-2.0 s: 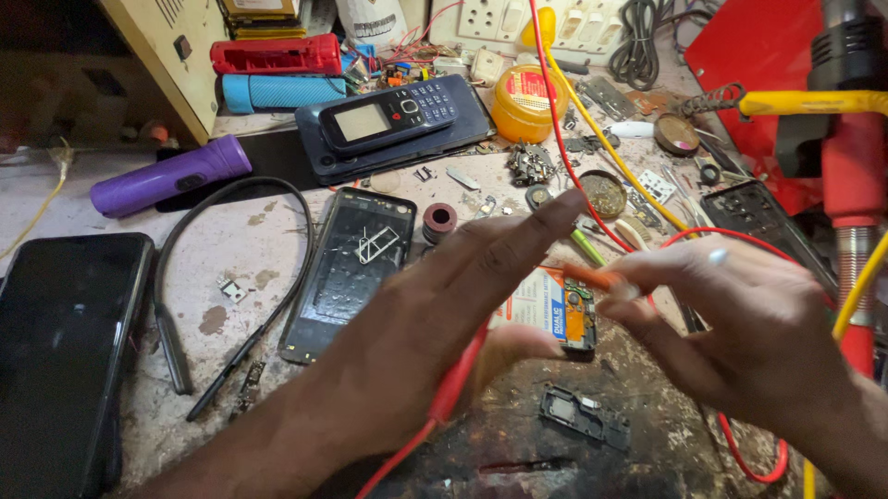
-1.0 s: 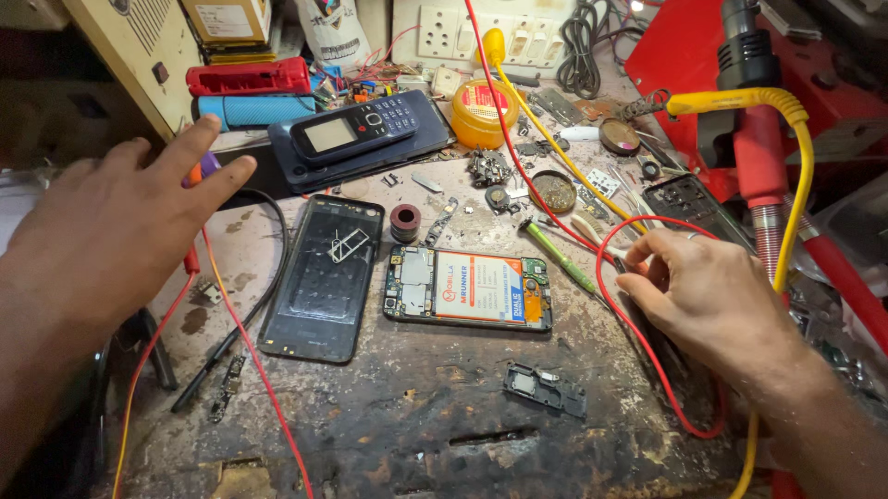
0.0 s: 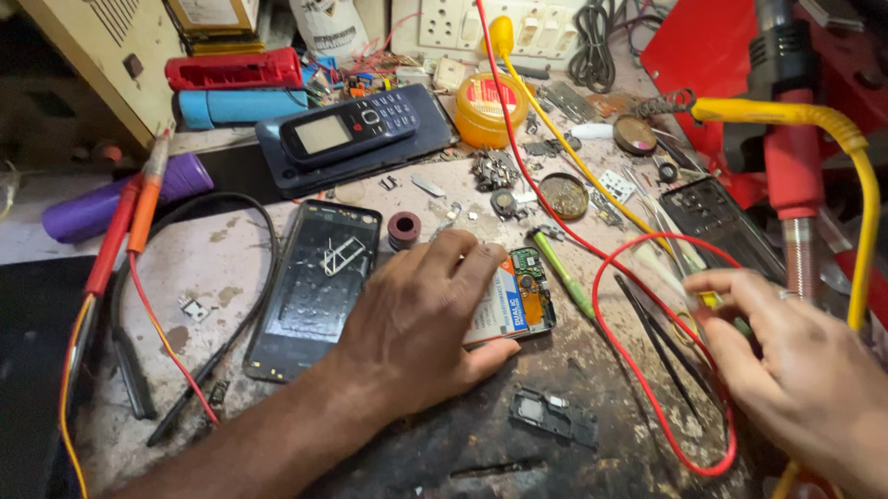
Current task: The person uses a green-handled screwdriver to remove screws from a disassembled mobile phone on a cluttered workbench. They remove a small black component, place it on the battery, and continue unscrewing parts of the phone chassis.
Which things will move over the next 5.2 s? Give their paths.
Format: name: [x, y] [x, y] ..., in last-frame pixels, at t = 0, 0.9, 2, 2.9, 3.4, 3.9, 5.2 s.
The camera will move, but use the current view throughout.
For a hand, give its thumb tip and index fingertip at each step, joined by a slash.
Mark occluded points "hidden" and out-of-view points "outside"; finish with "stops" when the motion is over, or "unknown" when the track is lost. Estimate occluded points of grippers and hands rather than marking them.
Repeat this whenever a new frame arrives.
white and orange toothbrush: [673, 281] [599, 264] [603, 266] [587, 282] [578, 267] [615, 236] hidden
opened smartphone with exposed battery: [479, 299] [467, 286] [465, 287] [463, 289] [463, 292] [453, 318] [438, 332]
left hand: [509, 352]/[497, 252] [508, 338]/[516, 252] [508, 336]/[512, 249] [510, 338]/[511, 251] [508, 340]/[510, 258] [504, 371]/[506, 288] [493, 385]/[482, 301]
right hand: [707, 324]/[701, 286] [625, 305]/[624, 276] [623, 301]/[626, 271] [609, 315]/[599, 280] [595, 299]/[590, 269] [633, 272]/[626, 251] [528, 193]/[523, 182]

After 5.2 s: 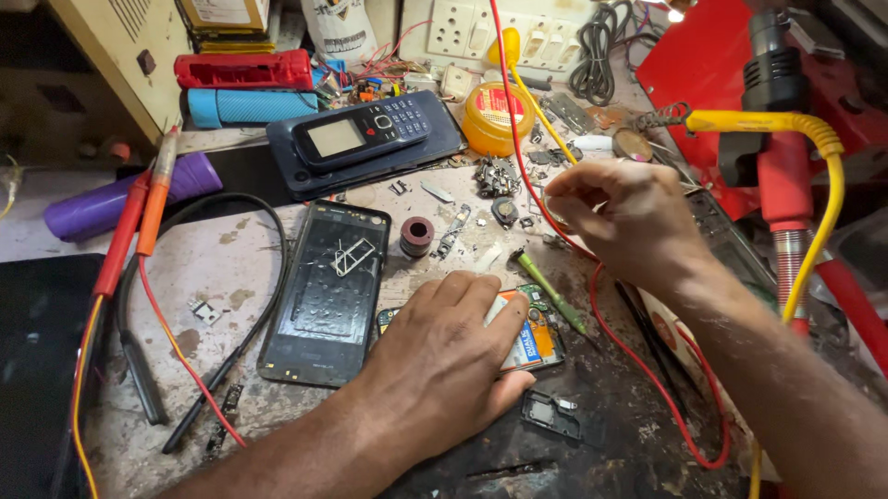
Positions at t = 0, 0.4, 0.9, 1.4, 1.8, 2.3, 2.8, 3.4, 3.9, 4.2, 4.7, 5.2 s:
small thin metal blade: [487, 258] [478, 265] [467, 274] [499, 271] [526, 269] [560, 267] [542, 282] [542, 284] [539, 284] [538, 285] [553, 300] [546, 300]
green-handled screwdriver: [551, 292] [551, 292] [553, 289] [556, 286] [558, 282] [576, 245] [569, 240] stops
left hand: [525, 387]/[515, 305] [525, 388]/[514, 304] [526, 387]/[504, 326] [532, 391]/[510, 340] [523, 390]/[502, 335] [522, 380]/[513, 333] [520, 374]/[517, 327] [520, 374]/[516, 330] [519, 372]/[517, 324] [517, 372]/[519, 322] [520, 378]/[524, 302] [522, 379]/[522, 303]
right hand: [557, 201]/[551, 190] [492, 222]/[492, 209] [504, 276]/[495, 251] [487, 277]/[491, 262] [572, 247]/[571, 253] [576, 284]/[563, 255] [559, 294]/[549, 273] [560, 294]/[554, 283] [558, 294]/[555, 281] [559, 295]/[553, 281] [572, 311]/[564, 299] [561, 311]/[554, 298]

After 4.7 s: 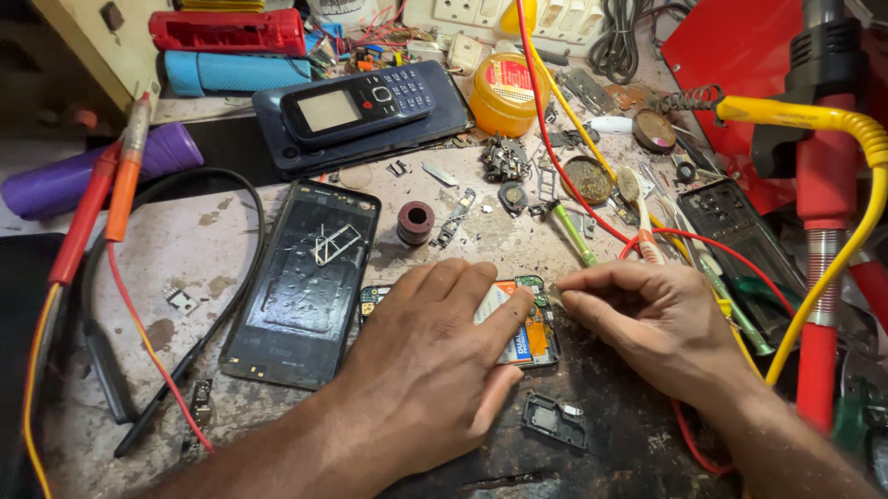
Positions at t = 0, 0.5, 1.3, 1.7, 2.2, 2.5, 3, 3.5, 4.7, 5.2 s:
small thin metal blade: [552, 292] [544, 292] [548, 291] [548, 295] [547, 295] [548, 292] [547, 277] [551, 273] [538, 325] [536, 328]
left hand: [513, 377]/[520, 296] [516, 379]/[518, 297] [512, 379]/[515, 300] [514, 381]/[517, 298] [512, 379]/[517, 298] [513, 377]/[519, 295] [514, 379]/[505, 293] [513, 381]/[507, 291] [513, 377]/[505, 325] [513, 379]/[506, 326]
right hand: [572, 304]/[564, 291] [560, 304]/[553, 289] [566, 304]/[560, 292] [570, 309]/[563, 299] [570, 309]/[566, 299] [572, 306]/[566, 295] [564, 290]/[561, 275] [566, 284]/[567, 268] [557, 339]/[554, 326] [555, 342]/[552, 331]

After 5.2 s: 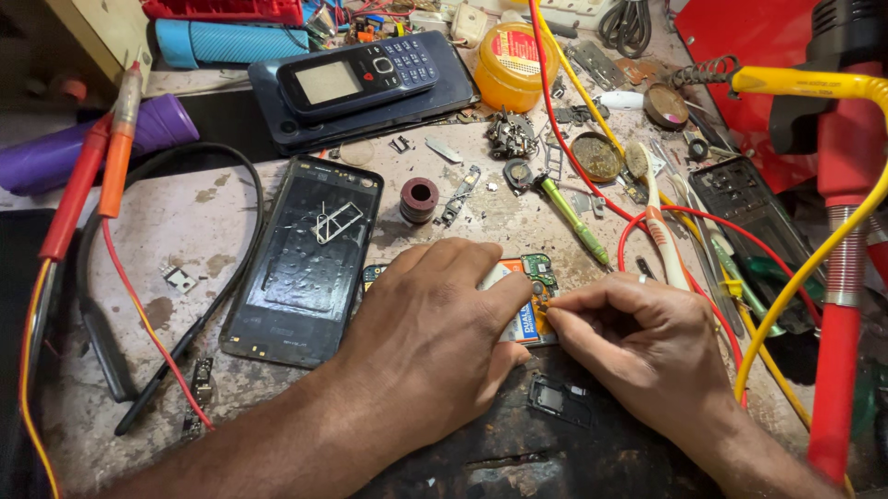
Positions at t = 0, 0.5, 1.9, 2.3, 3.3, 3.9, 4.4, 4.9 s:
small black speaker module: [561, 401] [561, 401] [561, 401] [561, 401] [576, 299] [490, 262] [492, 268] [496, 268]
small thin metal blade: [542, 306] [543, 306] [547, 329] [548, 327] [647, 224] [525, 278] [524, 281] [532, 281]
left hand: [519, 357]/[512, 303] [522, 355]/[517, 302] [522, 355]/[515, 301] [520, 354]/[514, 299] [556, 323]/[564, 292] [492, 277]/[488, 210] [500, 279]/[493, 221] [499, 284]/[487, 227]
right hand: [561, 321]/[559, 309] [562, 321]/[558, 308] [569, 343]/[558, 330] [571, 341]/[560, 331] [655, 243]/[660, 216] [539, 294]/[540, 277] [537, 297]/[541, 280] [551, 297]/[554, 281]

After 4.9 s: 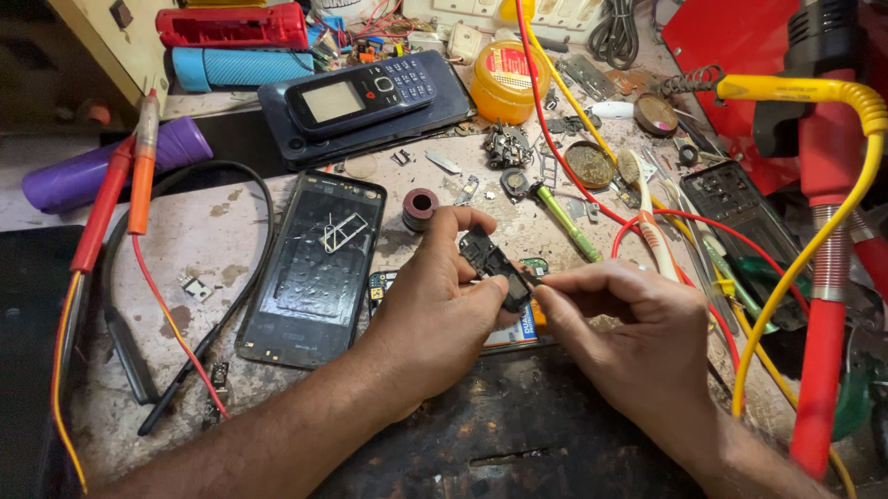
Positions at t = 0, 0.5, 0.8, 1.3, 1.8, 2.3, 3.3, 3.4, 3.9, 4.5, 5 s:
white and orange toothbrush: [647, 216] [647, 216] [647, 216] [646, 222] [586, 315] [580, 310] [588, 328] [584, 326] [579, 330] [565, 349] [603, 335]
small black speaker module: [495, 270] [492, 269] [494, 271] [504, 269] [509, 265] [513, 264] [518, 256] [517, 259] [517, 260] [478, 238] [485, 228]
small thin metal blade: [530, 281] [534, 289] [616, 240] hidden hidden hidden hidden hidden hidden hidden hidden
left hand: [498, 285]/[486, 231] [502, 285]/[482, 226] [500, 285]/[480, 223] [520, 288]/[510, 234] [513, 291]/[533, 272] [524, 290]/[547, 264] [528, 285]/[517, 211] [529, 286]/[520, 216] [530, 286]/[512, 201] [471, 212]/[467, 206] [472, 211]/[462, 210]
right hand: [549, 296]/[550, 280] [555, 303]/[557, 290] [612, 253]/[618, 238] [655, 256]/[667, 240] [627, 356]/[609, 305] [604, 337]/[603, 306] [602, 363]/[609, 329] [601, 360]/[601, 328] [596, 362]/[597, 326] [584, 382]/[588, 355] [615, 381]/[625, 351]

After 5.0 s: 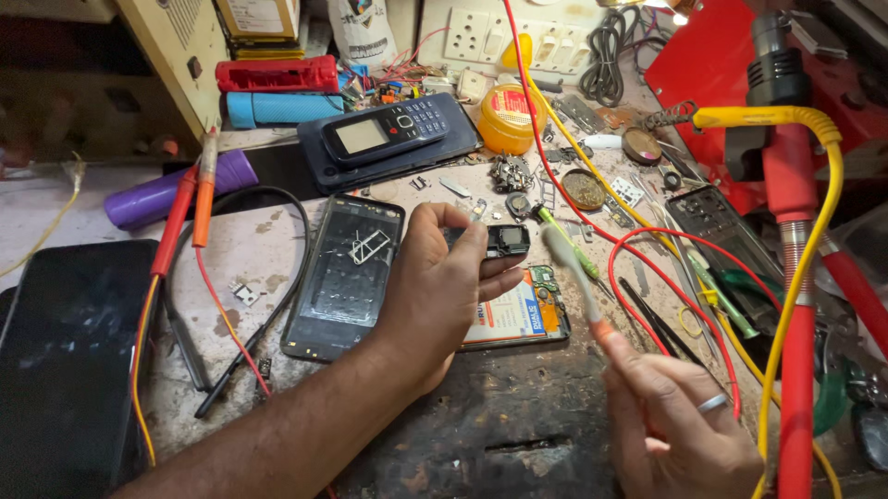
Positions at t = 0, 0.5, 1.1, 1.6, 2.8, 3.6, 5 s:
white and orange toothbrush: [598, 323] [533, 339] [678, 280] [657, 245] stops
small black speaker module: [493, 241] [493, 234] [501, 253] [582, 296] [589, 301] [553, 314] [546, 314]
left hand: [483, 223]/[474, 223] [459, 218]/[488, 210] [512, 255]/[509, 220] [539, 325]/[561, 302] [528, 383]/[519, 301] [523, 378]/[518, 294] [520, 377]/[519, 316]
right hand: [611, 371]/[618, 341] [551, 387]/[551, 355] [676, 315]/[676, 286] [631, 275]/[590, 261] [607, 315]/[599, 249] [564, 295]/[548, 276] [549, 327]/[538, 282]

